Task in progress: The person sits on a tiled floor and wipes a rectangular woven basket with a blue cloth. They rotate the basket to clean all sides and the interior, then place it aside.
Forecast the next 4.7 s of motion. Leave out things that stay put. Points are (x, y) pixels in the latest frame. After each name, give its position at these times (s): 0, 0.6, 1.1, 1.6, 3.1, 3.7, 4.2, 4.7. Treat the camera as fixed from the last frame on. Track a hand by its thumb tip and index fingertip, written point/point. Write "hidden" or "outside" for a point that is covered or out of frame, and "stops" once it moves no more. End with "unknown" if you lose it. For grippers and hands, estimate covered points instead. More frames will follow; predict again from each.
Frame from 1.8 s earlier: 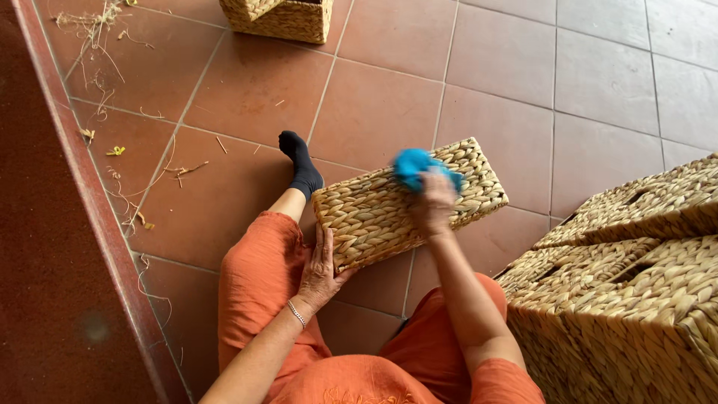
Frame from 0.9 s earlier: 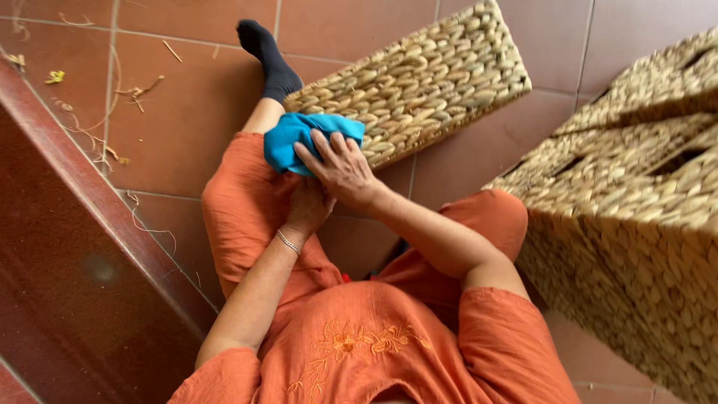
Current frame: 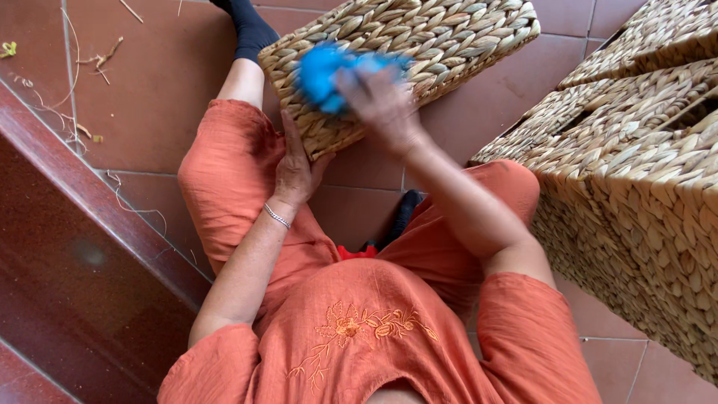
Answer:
small rectangular woven basket: (398, 62) (400, 34) (396, 27) (396, 25) (391, 42) (391, 45) (393, 38) (389, 43)
blue cloth: (340, 76) (306, 143) outside (425, 27) (357, 79) (490, 1) (327, 102) outside
left hand: (333, 156)/(293, 119) (339, 148)/(289, 106) (329, 118)/(284, 82) (331, 113)/(285, 76) (333, 143)/(280, 101) (339, 142)/(281, 97) (336, 141)/(297, 105) (342, 142)/(287, 98)
right hand: (370, 96)/(351, 69) (333, 158)/(305, 140) (489, 17)/outside (420, 77)/(426, 31) (384, 110)/(367, 78) (469, 41)/(493, 3) (343, 136)/(326, 104) (505, 5)/outside

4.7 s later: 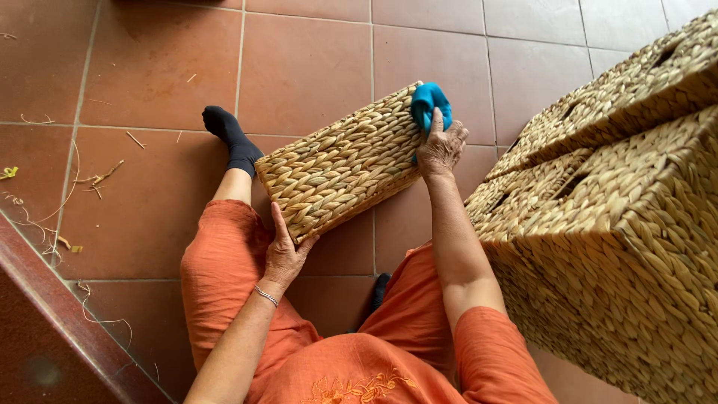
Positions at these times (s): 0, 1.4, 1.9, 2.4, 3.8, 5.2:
small rectangular woven basket: (350, 160) (356, 159) (359, 157) (358, 159) (364, 159) (321, 176)
blue cloth: (431, 107) (443, 112) (295, 212) (390, 135) (466, 114) (263, 257)
left hand: (316, 236)/(270, 204) (316, 239)/(272, 207) (295, 236)/(281, 208) (300, 234)/(278, 207) (303, 236)/(280, 211) (216, 215)/(223, 208)
right hand: (428, 134)/(431, 107) (435, 137)/(441, 115) (328, 213)/(310, 200) (398, 158)/(398, 138) (458, 125)/(473, 111) (290, 281)/(282, 247)

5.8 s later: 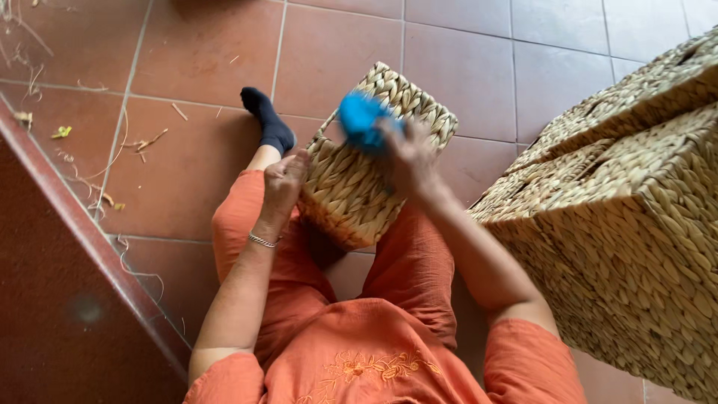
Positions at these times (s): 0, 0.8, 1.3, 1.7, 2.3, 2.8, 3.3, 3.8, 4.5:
small rectangular woven basket: (372, 157) (373, 163) (381, 166) (382, 157) (373, 159) (369, 163) (378, 160) (383, 149) (383, 141)
blue cloth: (365, 120) (427, 70) (395, 96) (318, 216) (352, 156) (428, 73) (370, 133) (327, 207) (336, 203)
left hand: (303, 154)/(308, 171) (307, 160)/(319, 180) (306, 165)/(310, 191) (298, 162)/(305, 185) (295, 163)/(301, 187) (295, 164)/(299, 190) (300, 163)/(308, 185) (302, 159)/(311, 179) (306, 154)/(316, 171)
right hand: (388, 137)/(379, 125) (423, 92)/(431, 72) (405, 119)/(405, 105) (349, 228)/(335, 205) (369, 179)/(369, 150) (428, 101)/(434, 78) (395, 156)/(387, 133) (359, 217)/(342, 192) (359, 214)/(347, 193)

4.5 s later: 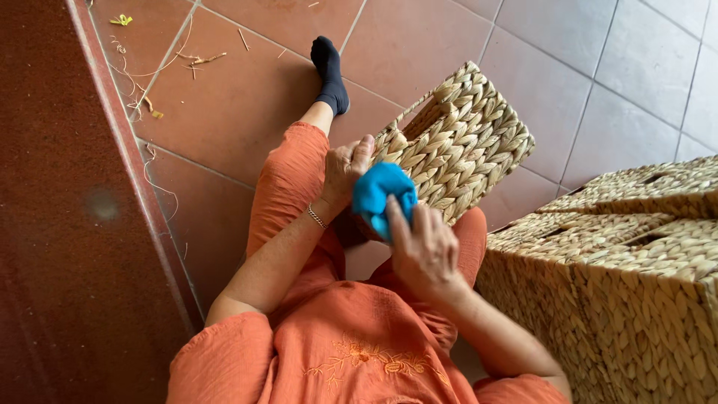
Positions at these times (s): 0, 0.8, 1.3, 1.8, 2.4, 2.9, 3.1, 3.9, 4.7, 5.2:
small rectangular woven basket: (447, 148) (447, 151) (440, 150) (405, 169) (421, 168) (450, 152) (431, 161) (431, 165) (426, 170) (433, 167)
blue cloth: (384, 196) (389, 177) (389, 183) (491, 101) (500, 103) (406, 190) (498, 93) (516, 81) (475, 89) (475, 78)
left hand: (366, 135)/(366, 155) (361, 140)/(363, 157) (337, 153)/(337, 173) (324, 148)/(317, 176) (342, 154)/(342, 172) (368, 145)/(372, 153) (374, 135)/(377, 147) (362, 140)/(356, 165) (367, 137)/(365, 156) (376, 134)/(374, 148)
right hand: (401, 215)/(399, 191) (411, 200)/(411, 176) (404, 217)/(411, 185) (481, 134)/(499, 110) (493, 132)/(504, 107) (421, 215)/(418, 186) (478, 122)/(494, 101) (493, 106)/(512, 89) (468, 123)/(481, 96) (466, 110)/(475, 88)

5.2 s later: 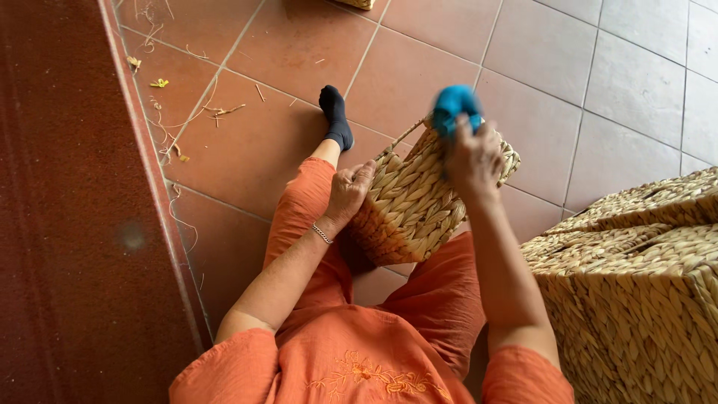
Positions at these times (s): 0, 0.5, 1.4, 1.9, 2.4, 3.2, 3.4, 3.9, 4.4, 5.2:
small rectangular woven basket: (426, 191) (442, 176) (419, 189) (424, 177) (419, 184) (348, 221) (347, 230) (351, 224) (410, 212) (409, 214)
blue cloth: (457, 110) (375, 208) (449, 140) (374, 214) (493, 123) (428, 191) (437, 220) (461, 222) (509, 202) (482, 180)
left hand: (371, 163)/(371, 177) (363, 164)/(367, 177) (354, 169)/(351, 190) (348, 161)/(346, 183) (356, 165)/(351, 182) (338, 140)/(327, 156) (345, 157)/(319, 178) (313, 152)/(288, 170) (315, 185)/(326, 187) (326, 195)/(313, 184)
right hand: (452, 138)/(457, 119) (394, 228)/(388, 203) (450, 170)/(454, 151) (389, 240)/(389, 214) (491, 129)/(504, 117) (428, 199)/(433, 193) (433, 220)/(443, 222) (463, 208)/(463, 209) (500, 206)/(526, 198) (484, 188)/(484, 157)

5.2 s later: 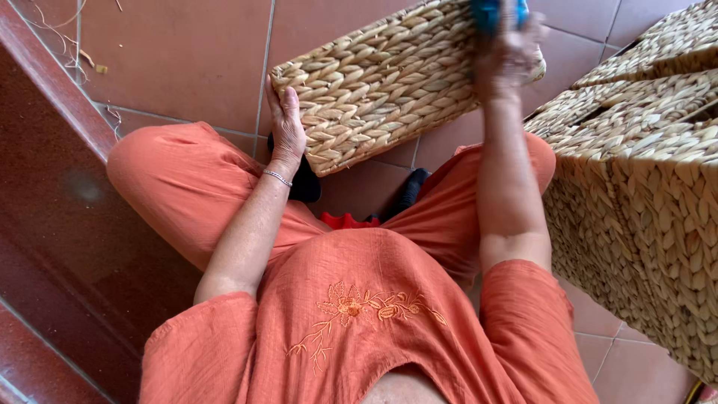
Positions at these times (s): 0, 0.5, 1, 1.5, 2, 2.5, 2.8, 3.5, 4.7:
small rectangular woven basket: (398, 84) (403, 74) (399, 81) (393, 83) (403, 77) (403, 78) (406, 79) (407, 68) (403, 78)
blue cloth: (497, 15) (303, 108) (434, 36) (509, 38) (300, 113) (418, 30) (321, 108) (307, 134) outside
left hand: (286, 81)/(267, 65) (276, 77)/(267, 61) (275, 73)/(266, 55) (277, 77)/(269, 57) (271, 80)/(276, 65) (273, 76)/(274, 58) (272, 73)/(279, 56) (274, 70)/(278, 54) (275, 68)/(273, 51)
right hand: (499, 26)/outside (337, 129)/(315, 104) (443, 74)/(443, 37) (498, 45)/(511, 10) (332, 130)/(312, 106) (427, 66)/(422, 29) (356, 124)/(335, 98) (338, 149)/(317, 124) (490, 24)/outside

